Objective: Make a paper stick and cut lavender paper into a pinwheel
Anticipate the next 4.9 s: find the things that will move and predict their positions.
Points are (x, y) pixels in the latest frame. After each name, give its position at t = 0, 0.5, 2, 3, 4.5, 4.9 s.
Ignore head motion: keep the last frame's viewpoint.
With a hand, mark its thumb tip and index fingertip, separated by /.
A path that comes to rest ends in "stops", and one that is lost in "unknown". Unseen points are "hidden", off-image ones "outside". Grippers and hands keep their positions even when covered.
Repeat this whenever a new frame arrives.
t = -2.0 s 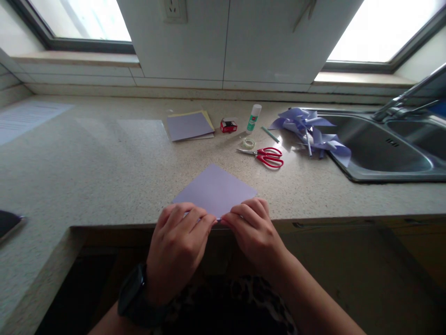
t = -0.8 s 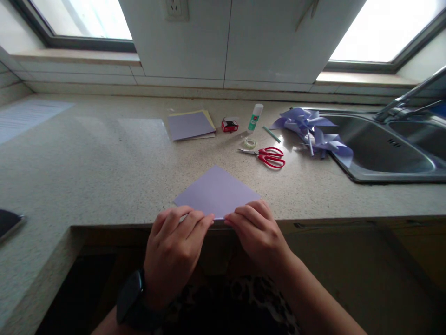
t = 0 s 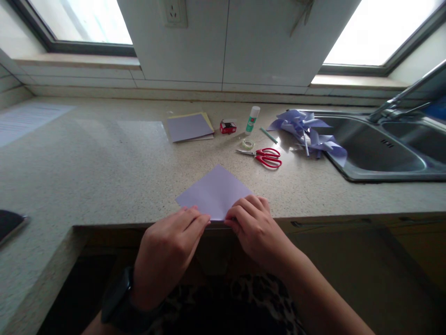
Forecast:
lavender paper sheet: (217, 197) (216, 197) (216, 197) (219, 194) (213, 174) (212, 176)
left hand: (203, 226)/(210, 220) (203, 220)/(204, 225) (201, 224)/(208, 219) (201, 216)/(212, 203) (210, 192)/(214, 167) (216, 224)/(221, 190)
right hand: (227, 218)/(228, 222) (229, 218)/(228, 221) (231, 220)/(227, 218) (218, 238)/(209, 215) (205, 231)/(209, 185) (218, 220)/(208, 184)

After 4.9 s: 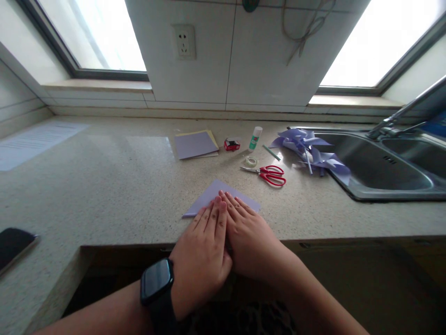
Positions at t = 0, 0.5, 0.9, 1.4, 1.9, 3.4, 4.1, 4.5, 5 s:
lavender paper sheet: (217, 195) (218, 198) (221, 208) (214, 177) (209, 180) stops
left hand: (221, 247)/(226, 209) (223, 243)/(226, 214) (212, 235)/(218, 233) (208, 196)/(208, 195) (202, 201)/(203, 197) (207, 206)/(209, 206) (208, 208)/(213, 205) (208, 209)/(213, 208) (209, 208)/(214, 209)
right hand: (223, 241)/(214, 203) (233, 239)/(224, 214) (231, 237)/(224, 228) (225, 189)/(224, 190) (220, 198)/(217, 199) (220, 205)/(218, 204) (220, 207)/(219, 206) (221, 209)/(220, 208) (222, 209)/(221, 210)

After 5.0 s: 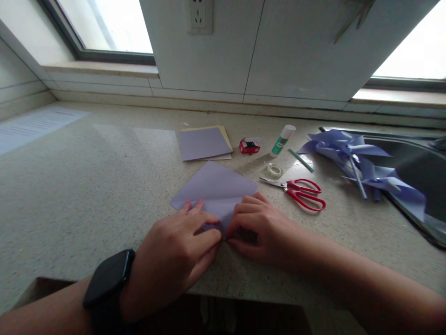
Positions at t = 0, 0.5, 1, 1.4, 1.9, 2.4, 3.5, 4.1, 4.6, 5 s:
left hand: (215, 240)/(222, 240) (215, 239)/(222, 238) (214, 240)/(221, 236) (215, 240)/(222, 235) (216, 239)/(226, 222) (211, 237)/(225, 214) (215, 229)/(221, 221) (214, 235)/(222, 222) (214, 233)/(223, 217) (215, 232)/(223, 216)
right hand: (233, 241)/(232, 242) (232, 241)/(231, 239) (232, 239)/(228, 238) (231, 237)/(236, 240) (237, 236)/(227, 229) (239, 234)/(229, 227) (232, 227)/(230, 228) (236, 229)/(230, 229) (239, 234)/(227, 226) (238, 232)/(225, 218)

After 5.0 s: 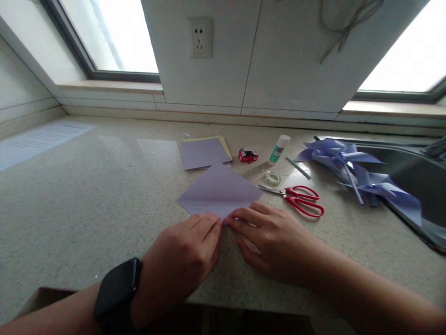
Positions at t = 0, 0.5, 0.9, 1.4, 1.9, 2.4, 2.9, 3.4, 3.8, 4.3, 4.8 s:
left hand: (217, 239)/(224, 223) (215, 236)/(223, 215) (217, 237)/(226, 212) (218, 239)/(225, 217) (221, 240)/(226, 212) (221, 239)/(226, 206) (221, 243)/(226, 212) (221, 239)/(225, 206) stops
right hand: (239, 239)/(226, 225) (240, 240)/(227, 221) (239, 241)/(227, 216) (239, 232)/(224, 204) (237, 234)/(223, 205) (236, 234)/(224, 200) (238, 240)/(222, 207) (238, 240)/(222, 209) (236, 237)/(225, 202) stops

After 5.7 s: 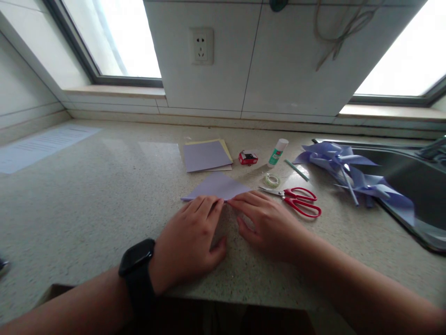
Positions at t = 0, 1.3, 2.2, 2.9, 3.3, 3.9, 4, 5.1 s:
lavender paper sheet: (220, 189) (220, 190) (221, 196) (223, 201) stops
left hand: (225, 237)/(225, 204) (206, 204)/(205, 206) (205, 212)/(207, 217) (208, 217)/(211, 219) (212, 218)/(215, 216) (213, 217)/(214, 218) (213, 217)/(215, 218) (210, 218)/(215, 218)
right hand: (240, 219)/(226, 205) (239, 211)/(226, 200) (236, 214)/(229, 212) (236, 213)/(231, 216) (233, 213)/(228, 216) (234, 214)/(229, 213) (235, 214)/(229, 212) (234, 213)/(233, 217)

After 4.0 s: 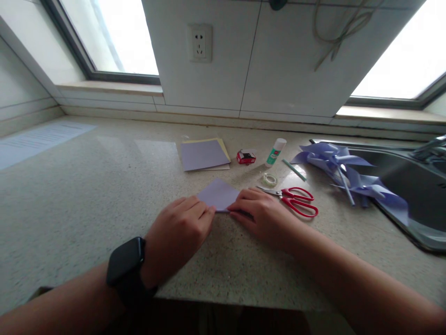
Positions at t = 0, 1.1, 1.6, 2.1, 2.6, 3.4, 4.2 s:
left hand: (210, 216)/(211, 217) (206, 218)/(212, 217) (205, 218)/(213, 213) (208, 222)/(216, 205) (214, 220)/(217, 202) (206, 220)/(211, 220) (205, 220)/(215, 210)
right hand: (232, 213)/(226, 212) (232, 213)/(230, 217) (230, 215)/(226, 216) (233, 209)/(227, 207) (233, 209)/(225, 207) (231, 218)/(228, 221) (231, 209)/(229, 214)

